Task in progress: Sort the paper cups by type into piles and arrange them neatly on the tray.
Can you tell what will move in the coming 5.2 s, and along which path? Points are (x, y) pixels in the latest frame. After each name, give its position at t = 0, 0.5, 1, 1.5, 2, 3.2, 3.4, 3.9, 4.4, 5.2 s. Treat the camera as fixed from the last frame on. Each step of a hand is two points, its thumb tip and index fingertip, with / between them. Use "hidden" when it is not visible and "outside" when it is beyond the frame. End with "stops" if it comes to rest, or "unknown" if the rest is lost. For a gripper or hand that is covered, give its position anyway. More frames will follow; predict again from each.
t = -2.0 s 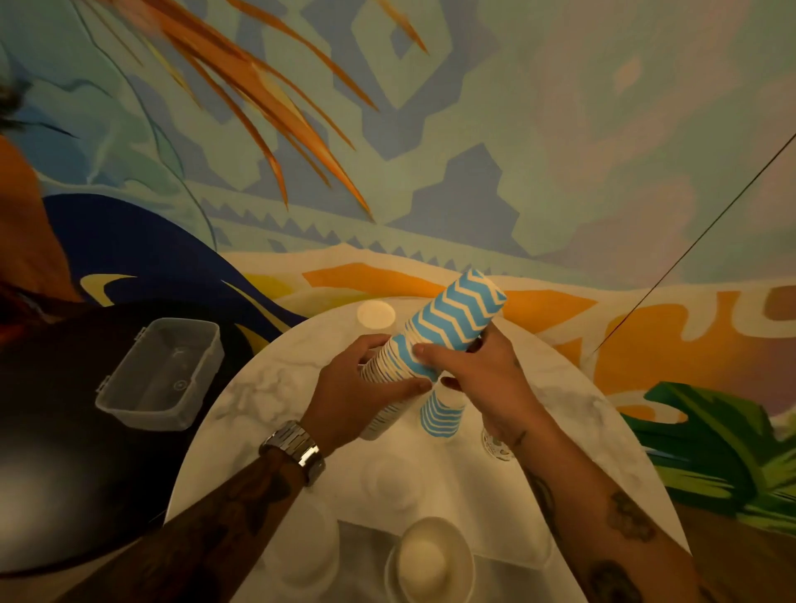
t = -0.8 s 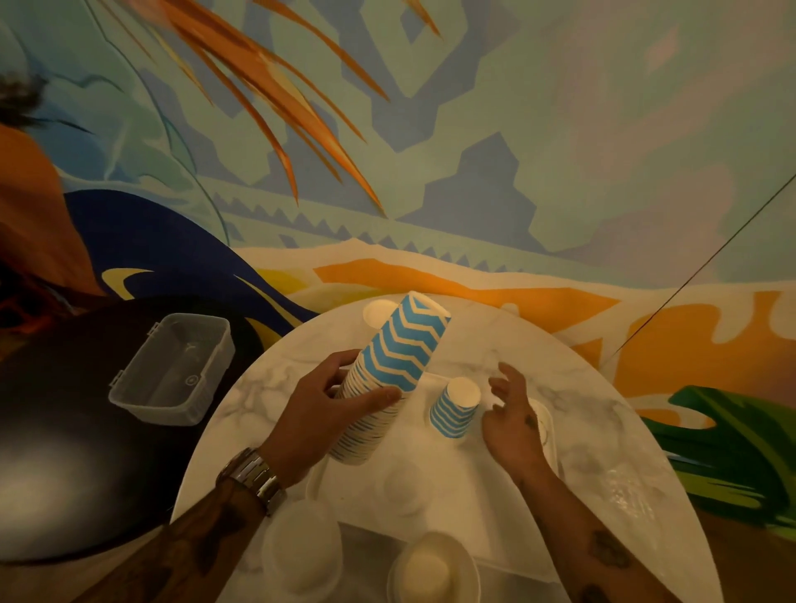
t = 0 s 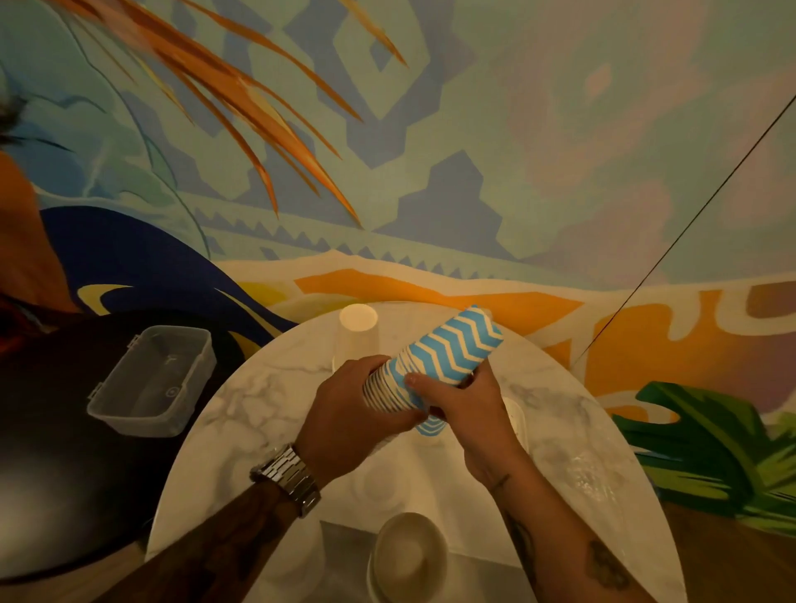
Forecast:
stack of blue zigzag paper cups: (410, 373) (369, 376) (358, 378) (392, 368) (419, 373) (371, 378) (382, 379) (431, 367) (391, 381) (360, 359)
bunch of blue zigzag paper cups: (460, 344) (471, 336) (435, 400) (427, 405) hidden hidden hidden hidden hidden hidden
bunch of blue zigzag paper cups: hidden hidden hidden hidden hidden hidden hidden hidden (487, 322) (438, 382)
left hand: (428, 417)/(399, 362) (381, 405)/(357, 367) (362, 402)/(346, 363) (402, 397)/(380, 353) (415, 419)/(395, 355) (373, 397)/(362, 366) (387, 401)/(374, 364) (437, 415)/(410, 348) (407, 415)/(384, 367) (363, 377)/(356, 361)
right hand: (409, 381)/(435, 347) (431, 367)/(463, 333) (412, 437)/(443, 399) (416, 364)/(438, 343) (387, 391)/(420, 361) (421, 433)/(450, 390) (476, 372)/(487, 349) (389, 390)/(425, 355) (439, 351)/(469, 322) (434, 430)/(459, 383)

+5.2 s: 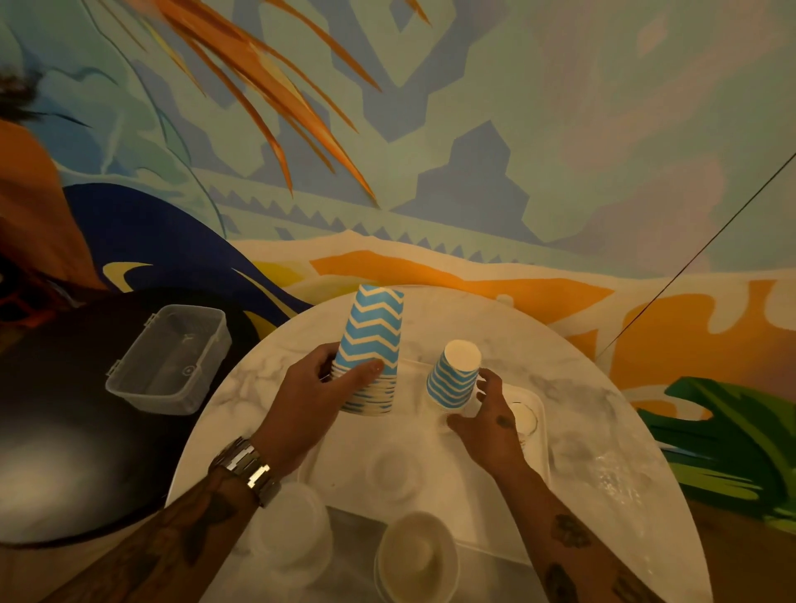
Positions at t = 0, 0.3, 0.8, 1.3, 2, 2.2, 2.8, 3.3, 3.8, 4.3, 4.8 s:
stack of blue zigzag paper cups: (371, 348) (398, 355) (456, 364) (419, 377) (385, 327) (393, 329) (460, 342) (499, 301) (460, 358) stops
bunch of blue zigzag paper cups: (454, 374) (462, 391) (462, 391) (462, 391) hidden hidden hidden hidden hidden hidden hidden
bunch of blue zigzag paper cups: hidden hidden hidden (513, 321) (459, 362) (454, 371) (454, 371) (454, 371) hidden hidden hidden
left hand: (373, 367)/(366, 349) (410, 383)/(389, 346) (462, 421)/(423, 344) (438, 422)/(413, 362) (400, 373)/(374, 332) (405, 381)/(383, 336) (469, 402)/(443, 337) (419, 376)/(392, 323) (380, 367)/(368, 335) outside/(419, 458) outside/(423, 508)
right hand: (448, 421)/(476, 374) (489, 376)/(498, 356) (405, 398)/(451, 349) (458, 348)/(493, 310) (427, 402)/(468, 353) (444, 413)/(478, 362) (430, 378)/(447, 343) (456, 328)/(501, 292) (432, 396)/(469, 357) (462, 585)/(448, 511) outside/(405, 539)

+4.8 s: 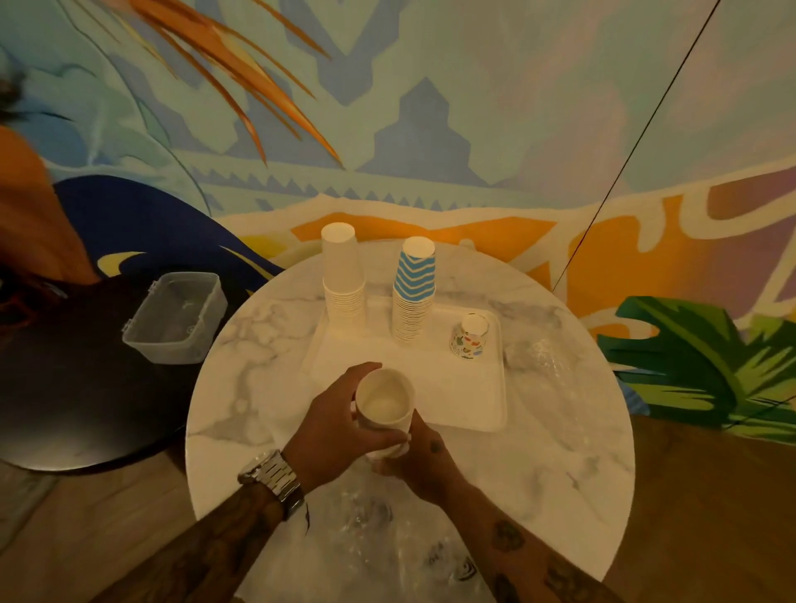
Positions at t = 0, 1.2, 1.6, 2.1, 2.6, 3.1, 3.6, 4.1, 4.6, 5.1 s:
stack of colorful printed paper cups: (384, 408) (445, 362) (489, 367) (458, 362) (421, 367) (450, 356) (460, 378) (442, 374) (439, 372) (461, 373)
bunch of colorful printed paper cups: hidden (461, 311) (503, 291) (495, 289) (472, 330) hidden hidden hidden hidden hidden
bunch of colorful printed paper cups: hidden hidden hidden hidden hidden hidden (541, 272) (511, 286) (512, 299) (512, 299)
left hand: (409, 437)/(383, 362) (446, 399)/(447, 362) (509, 365)/(486, 352) (481, 365)/(453, 350) (445, 369)/(417, 356) (475, 360)/(441, 347) (485, 384)/(451, 366) (464, 368)/(437, 366) (462, 367)/(435, 366) (477, 392)/(442, 362)
right hand: (364, 470)/(382, 411) (444, 336)/(462, 316) (493, 311)/(503, 290) (482, 310)/(503, 278) (467, 355)/(480, 321) (460, 341)/(457, 319) (472, 331)/(480, 302) (471, 333)/(486, 294) (485, 349)/(496, 334) (455, 382)/(454, 356)

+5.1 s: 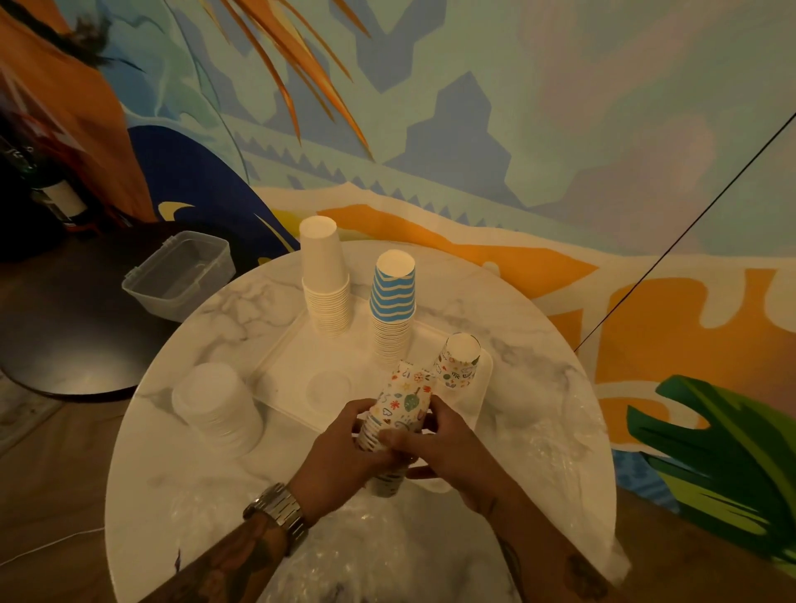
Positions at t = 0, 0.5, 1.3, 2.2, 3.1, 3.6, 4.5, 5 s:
stack of colorful printed paper cups: (398, 420) (392, 439) (356, 418) (414, 418) (376, 406) (367, 406) (397, 436) (372, 404)
bunch of colorful printed paper cups: hidden (429, 376) (459, 357) (461, 352) hidden hidden hidden hidden
bunch of colorful printed paper cups: hidden hidden hidden hidden (479, 317) (465, 343) (465, 343) hidden
bunch of colorful printed paper cups: hidden hidden hidden hidden hidden hidden (442, 383) (481, 318)
left hand: (407, 450)/(383, 400) (409, 467)/(393, 424) (378, 440)/(363, 416) (425, 475)/(412, 421) (399, 436)/(380, 407) (386, 437)/(370, 406) (421, 474)/(401, 421) (392, 437)/(373, 401)
right hand: (381, 431)/(401, 397) (399, 412)/(415, 377) (435, 390)/(473, 353) (390, 445)/(413, 397) (442, 343)/(488, 302) (440, 392)/(481, 370) (412, 423)/(433, 383) (448, 346)/(490, 302)

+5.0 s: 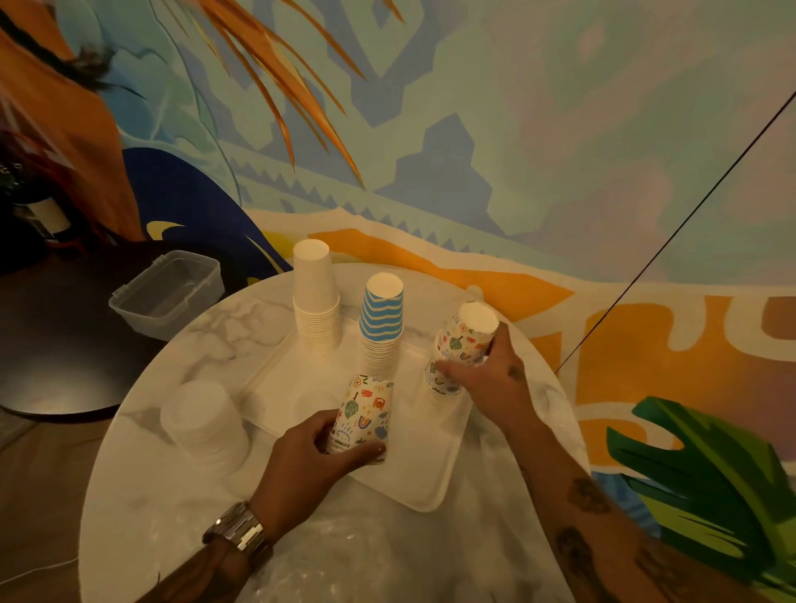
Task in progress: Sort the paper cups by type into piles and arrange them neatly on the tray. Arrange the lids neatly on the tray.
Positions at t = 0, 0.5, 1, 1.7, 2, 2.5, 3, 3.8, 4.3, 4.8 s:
stack of colorful printed paper cups: (362, 418) (394, 370) (470, 303) (456, 351) stops
bunch of colorful printed paper cups: (465, 338) (451, 363) (449, 373) hidden hidden hidden hidden hidden hidden hidden
translucent plastic lids: hidden hidden hidden hidden hidden hidden hidden (124, 373) (264, 382) (259, 385)
left hand: (380, 451)/(362, 418) (414, 407)/(388, 368) (483, 337)/(461, 298) (468, 384)/(444, 338) (459, 393)/(425, 341) (368, 444)/(354, 417) (143, 440)/(128, 407) (202, 444)/(189, 390) (192, 447)/(192, 391) (186, 441)/(190, 388)
right hand: (434, 364)/(474, 323) (427, 408)/(463, 365) (423, 395)/(454, 365) (428, 397)/(451, 365) (425, 405)/(457, 378) (354, 440)/(370, 430) (176, 439)/(201, 386) (169, 409)/(205, 372) (281, 411)/(309, 384) (275, 420)/(310, 359)

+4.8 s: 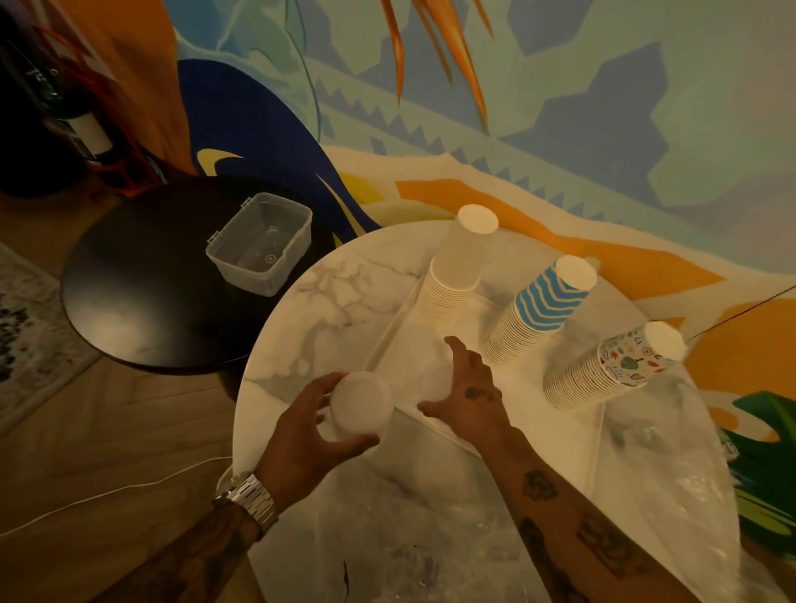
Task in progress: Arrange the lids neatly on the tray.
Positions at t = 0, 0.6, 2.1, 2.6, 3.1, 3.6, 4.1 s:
stack of translucent plastic lids: (359, 407) (347, 414) (358, 422) (359, 421) (346, 428) (347, 428) (361, 424)
translucent plastic lids: hidden hidden hidden hidden hidden (364, 409) (453, 361)
left hand: (378, 442)/(350, 373) (370, 451)/(346, 385) (372, 457)/(346, 387) stops
right hand: (418, 403)/(448, 339) (331, 440)/(343, 364) (424, 398)/(450, 347) (415, 394)/(451, 339) (338, 463)/(343, 378) (347, 443)/(362, 364) (437, 389)/(462, 331)

